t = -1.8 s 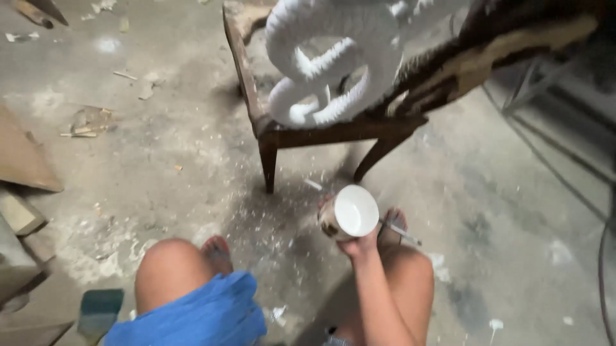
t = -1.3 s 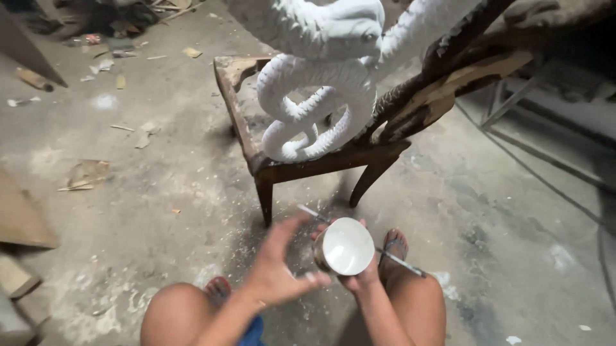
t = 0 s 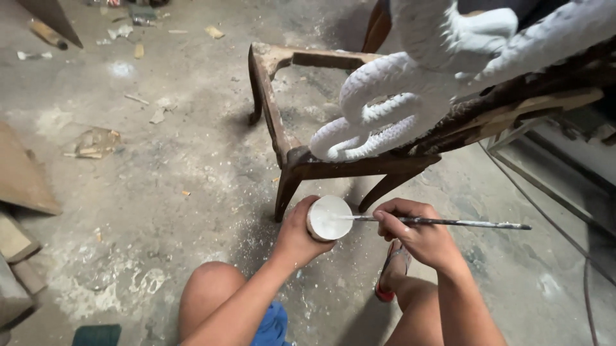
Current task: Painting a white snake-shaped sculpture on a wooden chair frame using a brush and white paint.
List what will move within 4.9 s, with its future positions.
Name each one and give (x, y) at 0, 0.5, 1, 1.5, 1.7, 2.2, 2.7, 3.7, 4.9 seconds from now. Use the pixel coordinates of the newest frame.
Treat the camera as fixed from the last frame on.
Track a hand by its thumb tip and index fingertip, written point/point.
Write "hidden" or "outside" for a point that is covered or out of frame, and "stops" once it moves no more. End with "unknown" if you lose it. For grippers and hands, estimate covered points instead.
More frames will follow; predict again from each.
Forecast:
long thin paintbrush: (433, 222) (456, 219) (459, 225) (474, 205) (417, 221) (390, 207) (370, 189) (370, 198) (360, 207)
left hand: (334, 241)/(319, 199) (331, 242)/(316, 202) (332, 248)/(317, 205) (329, 245)/(315, 202) (331, 246)/(319, 205) (331, 246)/(318, 202) (327, 244)/(319, 202) (324, 247)/(318, 205) (325, 250)/(319, 207)
right hand: (380, 213)/(376, 219) (407, 214)/(402, 220) (411, 223)/(406, 223) (460, 210)/(452, 191) (396, 202)/(404, 169) (379, 162)/(401, 135) (371, 147)/(390, 130) (371, 156)/(386, 140) (361, 168)/(369, 148)

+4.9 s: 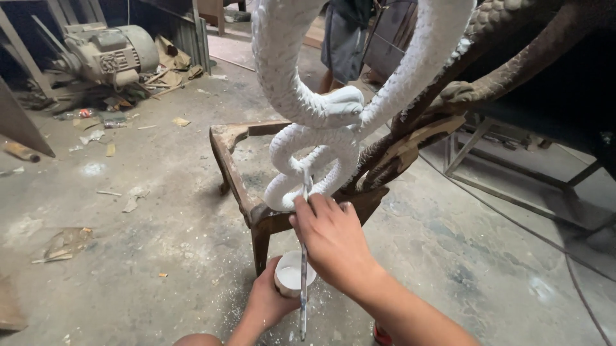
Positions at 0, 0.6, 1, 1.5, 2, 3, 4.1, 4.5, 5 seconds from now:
long thin paintbrush: (304, 252) (301, 249) (310, 251) (306, 252) (333, 229) (357, 245) (364, 251) (371, 250) (378, 256)
right hand: (297, 219)/(301, 201) (292, 215)/(297, 191) (297, 221)/(302, 198) (293, 222)/(294, 200) (310, 209)/(312, 188) (340, 224)/(338, 202) (341, 223)/(341, 206) (345, 214)/(344, 202) (353, 223)/(348, 209)

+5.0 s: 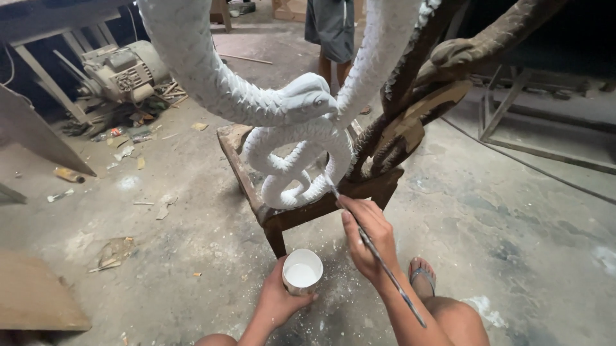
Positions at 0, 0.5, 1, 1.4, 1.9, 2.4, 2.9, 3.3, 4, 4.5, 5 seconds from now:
long thin paintbrush: (372, 248) (316, 238) (326, 265) (364, 249) (353, 260) (394, 232) (403, 233) (392, 222) (390, 223) (387, 225) (400, 231)
right hand: (342, 215)/(337, 201) (303, 231)/(301, 210) (308, 241)/(303, 220) (343, 226)/(334, 210) (321, 270)/(324, 272) (352, 247)/(351, 253) (363, 242)/(360, 247) (373, 205)/(364, 193) (367, 200)/(358, 190) (365, 201)/(354, 188) (375, 202)/(369, 186)

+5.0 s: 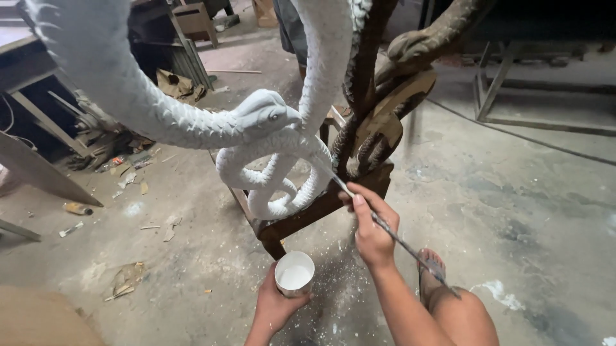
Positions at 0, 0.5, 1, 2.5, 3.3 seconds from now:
paper cup of white paint: (295, 275) (293, 269) (294, 269) (297, 280) (316, 252)
long thin paintbrush: (383, 225) (408, 201) (401, 186) (409, 157) (417, 177)
left hand: (309, 298)/(289, 263) (308, 293)/(288, 257) (310, 292)/(290, 256) (313, 303)/(289, 267) (332, 273)/(309, 243)
right hand: (355, 199)/(348, 184) (375, 170)/(371, 153) (371, 156)/(368, 140) (394, 154)/(391, 160) (397, 180)/(395, 181)

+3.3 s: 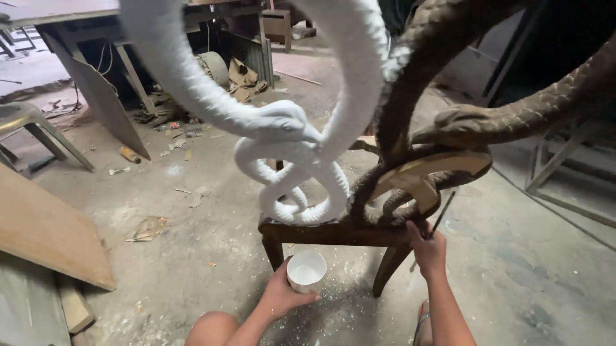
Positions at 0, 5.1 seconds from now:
paper cup of white paint: (306, 272) (355, 271)
long thin paintbrush: (434, 229) (396, 237)
right hand: (410, 225)/(410, 226) (381, 260)/(361, 258)

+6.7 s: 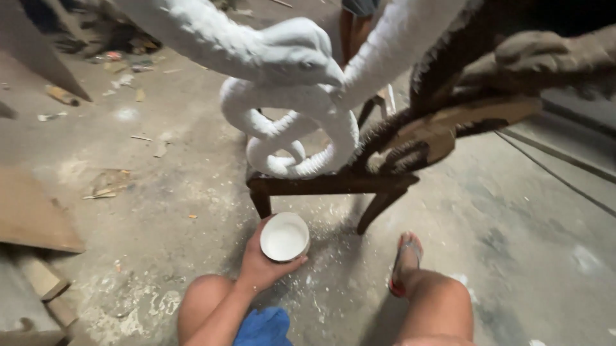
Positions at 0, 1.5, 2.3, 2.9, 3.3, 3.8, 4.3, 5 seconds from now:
long thin paintbrush: hidden (410, 232) (474, 202) (470, 197) (454, 190) (460, 178) (469, 182) (441, 171)
left hand: (301, 261)/(280, 218) (298, 269)/(280, 227) (288, 262)/(267, 226) (291, 264)/(274, 230) (290, 266)/(272, 230) (288, 268)/(272, 233) (291, 269)/(274, 234) (291, 270)/(277, 235)
right hand: (405, 321)/(399, 319) (360, 234)/(357, 239) (458, 191)/(464, 171) (457, 181)/(455, 155) (439, 174)/(435, 152) (458, 167)/(446, 147) (461, 166)/(450, 148) (437, 159)/(428, 145)

